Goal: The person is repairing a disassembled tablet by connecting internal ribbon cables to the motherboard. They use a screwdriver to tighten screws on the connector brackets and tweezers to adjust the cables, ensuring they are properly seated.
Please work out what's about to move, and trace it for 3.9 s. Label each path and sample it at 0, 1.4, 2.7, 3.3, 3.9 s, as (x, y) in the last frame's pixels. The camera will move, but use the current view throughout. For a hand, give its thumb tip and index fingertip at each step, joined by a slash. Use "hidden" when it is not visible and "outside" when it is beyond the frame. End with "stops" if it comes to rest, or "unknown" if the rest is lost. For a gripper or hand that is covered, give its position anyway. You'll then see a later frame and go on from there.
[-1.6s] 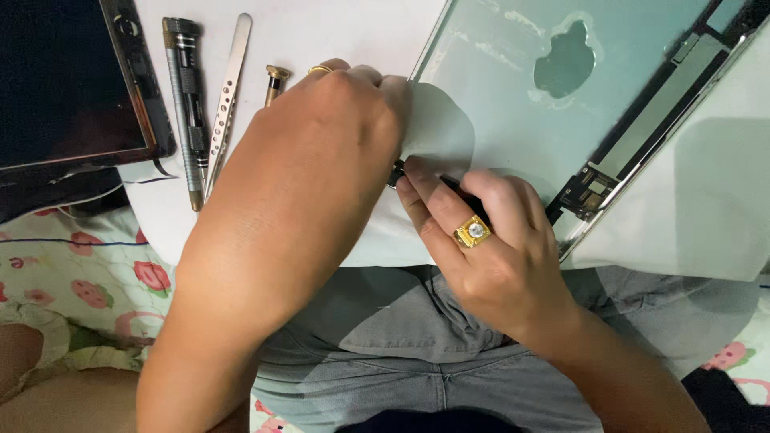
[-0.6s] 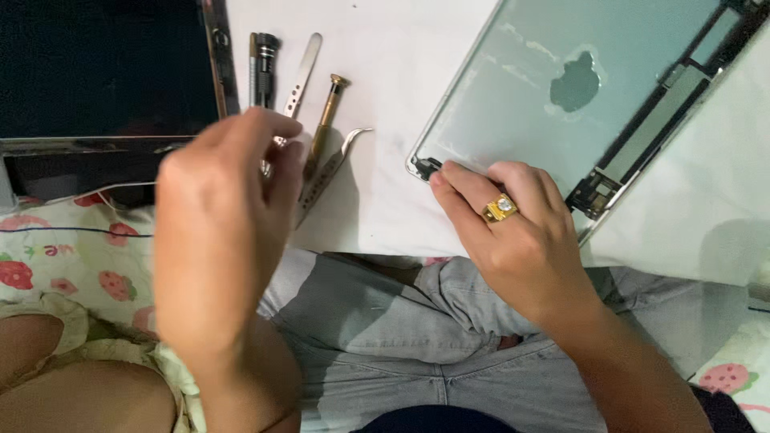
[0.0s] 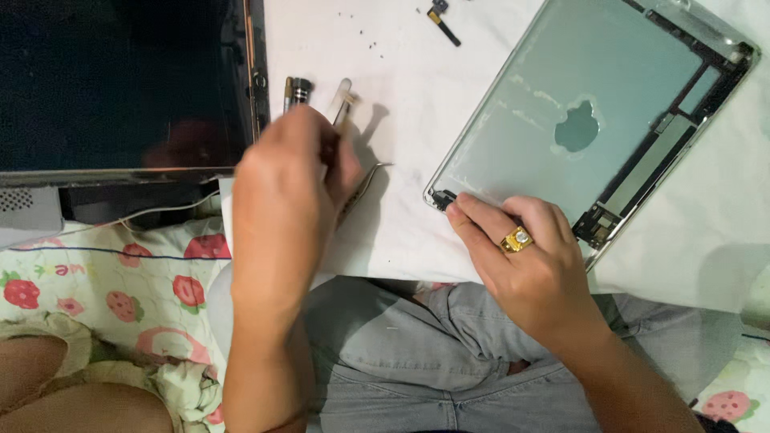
brass precision screwdriver: (336, 127) (293, 39) (320, 49) (319, 46) (373, 208)
left hand: (344, 138)/(322, 152) (308, 39)/(285, 32) (339, 46)/(319, 40) (341, 43)/(309, 39) (385, 211)/(365, 197)
right hand: (468, 214)/(455, 209) (473, 221)/(456, 211) (475, 219)/(457, 207) (469, 210)/(457, 207) (451, 205)/(472, 214)

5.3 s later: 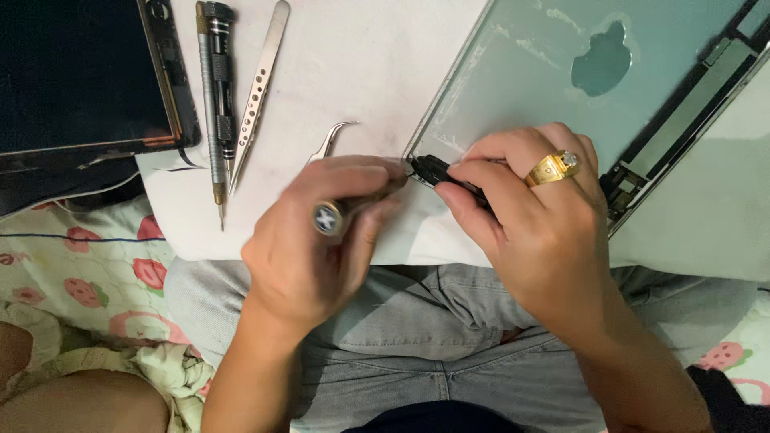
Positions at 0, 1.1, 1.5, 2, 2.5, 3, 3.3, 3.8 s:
brass precision screwdriver: (365, 198) (408, 193) (403, 189) (298, 52) (326, 194) (391, 194) (410, 197) hidden
left hand: (388, 203)/(373, 180) (420, 209)/(413, 201) (409, 200)/(400, 193) (336, 49)/(310, 51) (355, 186)/(241, 180) (404, 202)/(373, 182) (408, 209)/(403, 186) (419, 213)/(421, 206)

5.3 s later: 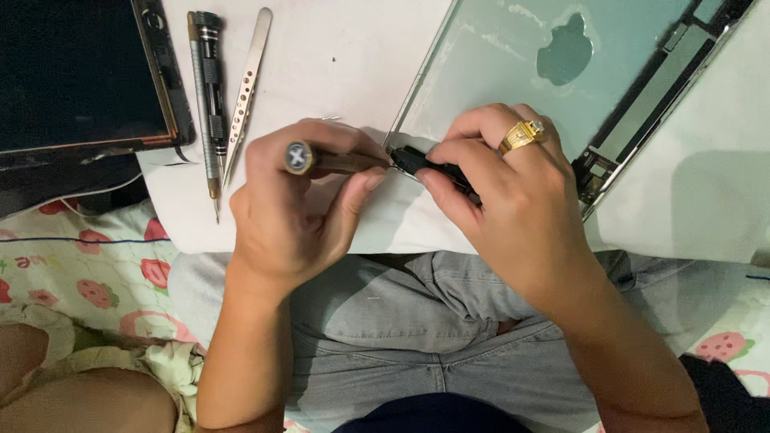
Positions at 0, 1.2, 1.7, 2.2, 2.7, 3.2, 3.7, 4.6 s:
brass precision screwdriver: (340, 162) (387, 176) (394, 187) (393, 195) (393, 179) (336, 163) (306, 149) (332, 178)
left hand: (372, 173)/(325, 140) (389, 191)/(370, 172) (392, 204)/(381, 191) (395, 214)/(399, 169) (394, 195)/(383, 184) (361, 176)/(266, 158) (337, 163)/(222, 136) (343, 194)/(354, 157)
right hand: (423, 162)/(442, 158) (422, 162)/(441, 160) (424, 160)/(441, 158) (422, 161)/(438, 156) (420, 157)/(442, 160) (421, 163)/(436, 156) (417, 173)/(416, 167) (427, 185)/(414, 165)

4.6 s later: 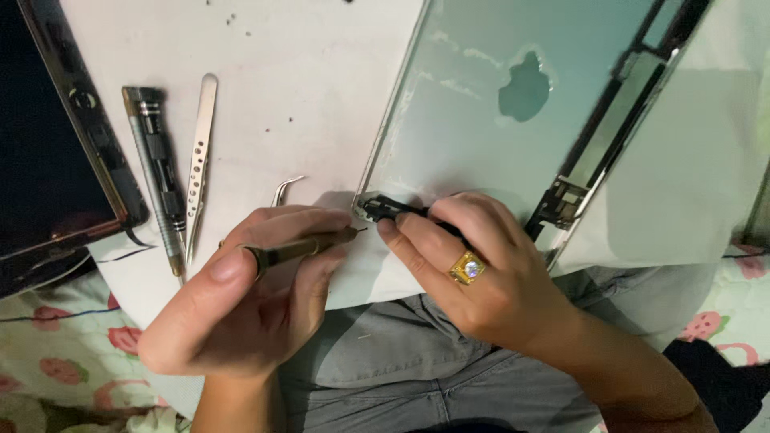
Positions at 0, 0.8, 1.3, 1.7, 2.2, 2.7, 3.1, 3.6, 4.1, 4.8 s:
brass precision screwdriver: (302, 247) (339, 250) (346, 246) (370, 266) (372, 267) (375, 256) (372, 263) (168, 172) (189, 213) (330, 229)
left hand: (316, 263)/(323, 220) (358, 259)/(304, 271) (362, 253)/(313, 267) (377, 299)/(389, 226) (367, 299)/(387, 283) (393, 289)/(366, 237) (385, 278)/(382, 283) (188, 160)/(78, 151) (219, 206)/(107, 192) (349, 242)/(281, 191)
right hand: (402, 241)/(386, 220) (404, 245)/(385, 225) (405, 246)/(387, 225) (415, 251)/(389, 228) (408, 258)/(391, 234) (401, 247)/(386, 230) (398, 245)/(404, 226) (403, 230)/(388, 223) (395, 245)/(398, 231) (410, 232)/(430, 230)

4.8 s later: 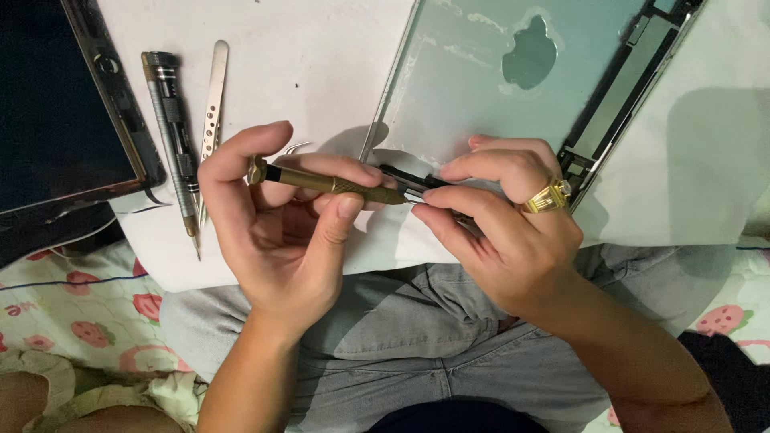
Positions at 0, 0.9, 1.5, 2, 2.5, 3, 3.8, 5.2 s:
brass precision screwdriver: (331, 184) (337, 197) (323, 205) (335, 204) (382, 238) (377, 238) (204, 159) (332, 197)
left hand: (349, 198)/(284, 145) (362, 211)/(291, 152) (336, 207)/(261, 218) (348, 214)/(292, 211) (377, 254)/(394, 262) (355, 255)/(389, 265) (232, 153)/(160, 139) (353, 208)/(299, 179)
right hand: (413, 196)/(434, 195) (407, 200)/(431, 192) (407, 193)/(404, 180) (408, 193)/(403, 179) (404, 194)/(390, 180) (412, 195)/(390, 190) (404, 187)/(394, 185) (420, 192)/(437, 197)

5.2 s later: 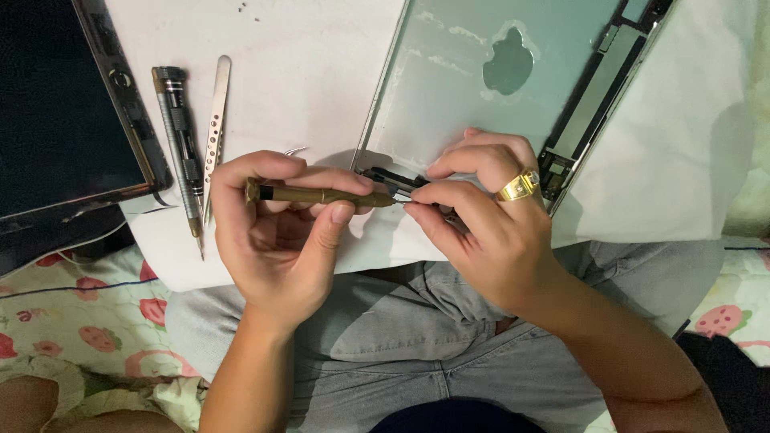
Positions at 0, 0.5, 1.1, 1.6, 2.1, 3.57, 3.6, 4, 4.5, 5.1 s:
brass precision screwdriver: (322, 195) (325, 198) (325, 198) (333, 208) (310, 212) (344, 215) (345, 213) (345, 211) (352, 213) (351, 216)
left hand: (342, 204)/(293, 179) (346, 208)/(296, 178) (346, 208)/(295, 180) (359, 215)/(302, 182) (338, 209)/(252, 217) (358, 228)/(336, 230) (352, 221)/(337, 228) (360, 222)/(332, 226) (349, 225)/(360, 222) (357, 228)/(351, 233)
right hand: (408, 191)/(424, 196) (411, 186)/(425, 194) (408, 189)/(427, 197) (406, 188)/(428, 196) (394, 192)/(394, 182) (386, 183)/(382, 156) (382, 179)/(387, 151) (385, 196)/(383, 169) (394, 197)/(418, 186) (400, 203)/(418, 191)

